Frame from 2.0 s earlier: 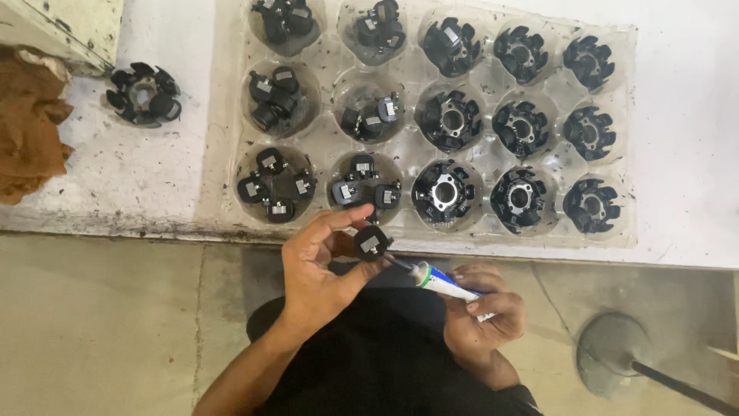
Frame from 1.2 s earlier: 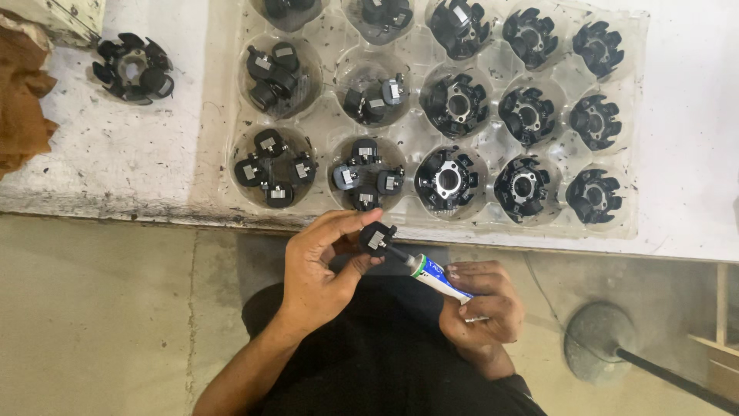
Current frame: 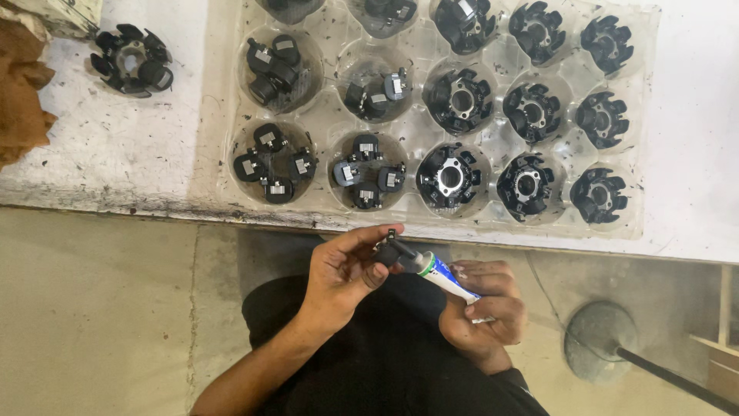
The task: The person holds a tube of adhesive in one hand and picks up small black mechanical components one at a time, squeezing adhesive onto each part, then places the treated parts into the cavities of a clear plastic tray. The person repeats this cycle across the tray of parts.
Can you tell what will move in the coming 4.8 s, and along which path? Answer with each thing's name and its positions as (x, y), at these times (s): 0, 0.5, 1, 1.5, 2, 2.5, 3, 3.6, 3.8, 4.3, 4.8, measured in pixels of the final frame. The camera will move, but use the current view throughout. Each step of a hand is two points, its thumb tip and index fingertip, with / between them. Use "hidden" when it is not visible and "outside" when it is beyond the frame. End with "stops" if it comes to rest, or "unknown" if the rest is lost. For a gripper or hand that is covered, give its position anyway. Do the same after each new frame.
white and blue adhesive tube: (445, 276) (439, 274) (475, 270) (471, 274) (468, 272) (472, 273) (453, 277) (430, 283) (430, 281) (429, 282) (449, 286)
small black coil component: (387, 250) (384, 249) (367, 133) (364, 58) (369, 61) stops
small black coil component: (354, 96) (354, 96) (354, 96) (354, 96) (355, 101) (356, 105) (347, 237) (362, 241) (366, 242) (364, 241) (380, 252)
left hand: (385, 268)/(390, 229) (372, 264)/(386, 233) (359, 154)/(357, 111) (342, 66)/(359, 43) (350, 87)/(348, 71) (337, 108)/(334, 69) (353, 260)/(343, 206) (362, 255)/(357, 218) (363, 258)/(361, 222) (366, 258)/(361, 219) (382, 270)/(379, 230)
right hand: (447, 276)/(478, 301) (442, 273)/(472, 299) (473, 274)/(507, 298) (468, 281)/(502, 301) (467, 280)/(498, 299) (471, 280)/(501, 300) (448, 283)/(483, 295) (437, 279)/(477, 303) (436, 277)/(470, 304) (437, 281)/(467, 309) (445, 284)/(487, 307)

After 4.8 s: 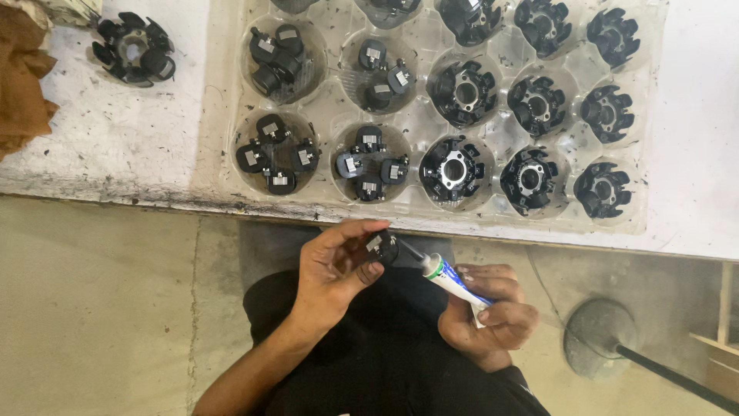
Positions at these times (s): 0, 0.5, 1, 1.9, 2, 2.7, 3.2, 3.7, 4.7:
white and blue adhesive tube: (450, 281) (442, 276) (439, 273) (482, 269) (482, 268) (481, 267) (478, 264) (494, 265) (443, 280)
small black coil component: (381, 246) (386, 249) (379, 247) hidden hidden hidden hidden (355, 74) (355, 74)
small black coil component: (379, 92) (379, 92) (379, 92) (379, 92) (379, 92) (379, 92) (359, 117) (335, 146) (378, 236)
left hand: (383, 264)/(380, 224) (375, 265)/(388, 232) (367, 258)/(383, 232) (351, 99)/(331, 77) (349, 98)/(332, 78) (362, 88)/(343, 61) (378, 94)/(361, 64) (332, 168)/(322, 133) (375, 249)/(377, 212)
right hand: (446, 278)/(487, 302) (446, 272)/(481, 299) (445, 275)/(480, 301) (476, 270)/(515, 294) (476, 271)/(516, 295) (477, 272)/(513, 294) (477, 272)/(509, 294) (488, 270)/(520, 291) (449, 278)/(485, 302)

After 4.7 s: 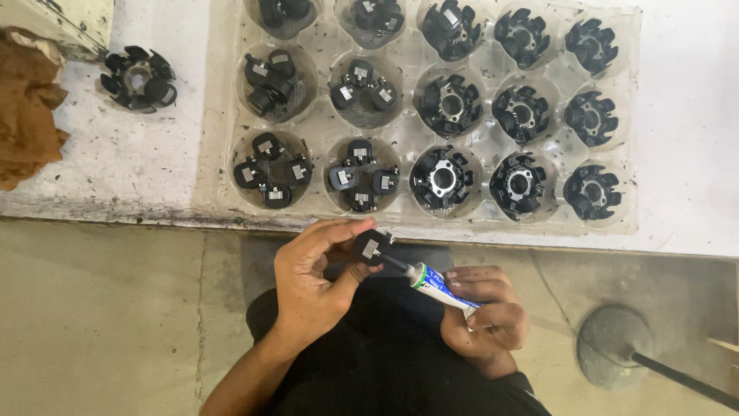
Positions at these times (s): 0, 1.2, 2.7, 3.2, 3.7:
white and blue adhesive tube: (439, 288) (449, 289) (482, 284) (472, 281) (480, 281)
small black coil component: (372, 246) (381, 247) (357, 113) stops
left hand: (371, 259)/(370, 223) (388, 268)/(383, 225) (354, 136)/(356, 96) (342, 124)/(364, 104) (337, 120)/(369, 91)
right hand: (445, 286)/(481, 308) (451, 286)/(488, 312) (478, 284)/(516, 307) (471, 288)/(507, 306) (479, 286)/(513, 307)

